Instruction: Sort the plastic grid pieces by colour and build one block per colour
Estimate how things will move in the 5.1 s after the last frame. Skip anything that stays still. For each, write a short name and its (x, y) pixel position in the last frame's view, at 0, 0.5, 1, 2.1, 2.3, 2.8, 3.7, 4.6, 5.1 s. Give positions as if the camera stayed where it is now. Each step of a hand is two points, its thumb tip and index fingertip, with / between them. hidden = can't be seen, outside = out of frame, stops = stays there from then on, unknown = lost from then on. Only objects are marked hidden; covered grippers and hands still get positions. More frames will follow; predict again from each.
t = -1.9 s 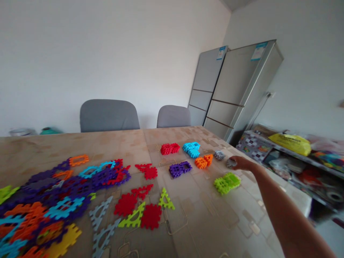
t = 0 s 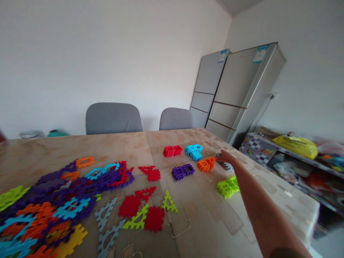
grey triangle piece: (105, 213) (105, 213) (105, 213) (105, 213) (105, 213) (90, 251) hidden (98, 243) (98, 243)
grey triangle piece: (108, 239) (108, 239) (108, 239) outside outside (110, 254) stops
light blue square grid piece: (71, 208) (71, 208) (71, 208) (71, 208) (71, 208) (71, 208) (78, 222) hidden hidden
right hand: (215, 154)/(217, 151) (213, 148)/(213, 146) (159, 221)/(154, 207) outside outside outside/(74, 252) outside/(75, 249) (87, 221)/(86, 219) (95, 215)/(94, 211)

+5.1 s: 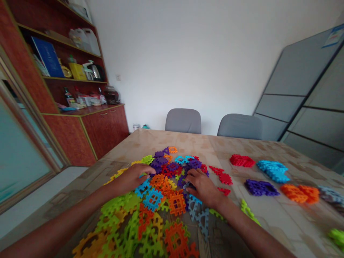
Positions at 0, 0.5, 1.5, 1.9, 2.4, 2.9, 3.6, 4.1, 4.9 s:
grey triangle piece: (187, 186) (197, 177) (237, 252) (237, 252) (237, 252) outside outside outside outside
grey triangle piece: hidden (147, 181) (155, 172) (217, 252) outside outside (226, 247) outside (223, 254)
left hand: (151, 178)/(155, 177) (149, 189)/(153, 182) (155, 172)/(152, 173) outside outside outside outside outside outside
right hand: (187, 188)/(186, 185) (196, 174)/(197, 182) (224, 219)/(221, 222) (234, 231)/(231, 235) outside/(238, 257) outside (240, 257)/(225, 238) (230, 250)/(221, 257) outside/(219, 239)

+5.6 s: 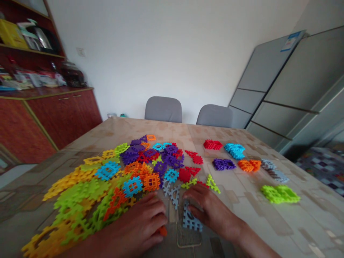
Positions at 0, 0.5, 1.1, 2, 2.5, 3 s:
grey triangle piece: (175, 195) (165, 200) (165, 196) (189, 216) stops
left hand: (162, 234)/(163, 234) (161, 194)/(166, 189) (154, 198)/(155, 199) (157, 201)/(168, 193) (158, 193)/(170, 183) (158, 194)/(166, 194)
right hand: (190, 208)/(184, 203) (167, 220)/(162, 205) (173, 210)/(163, 201) (202, 224)/(192, 219) (200, 231)/(189, 219) (201, 216)/(195, 204)

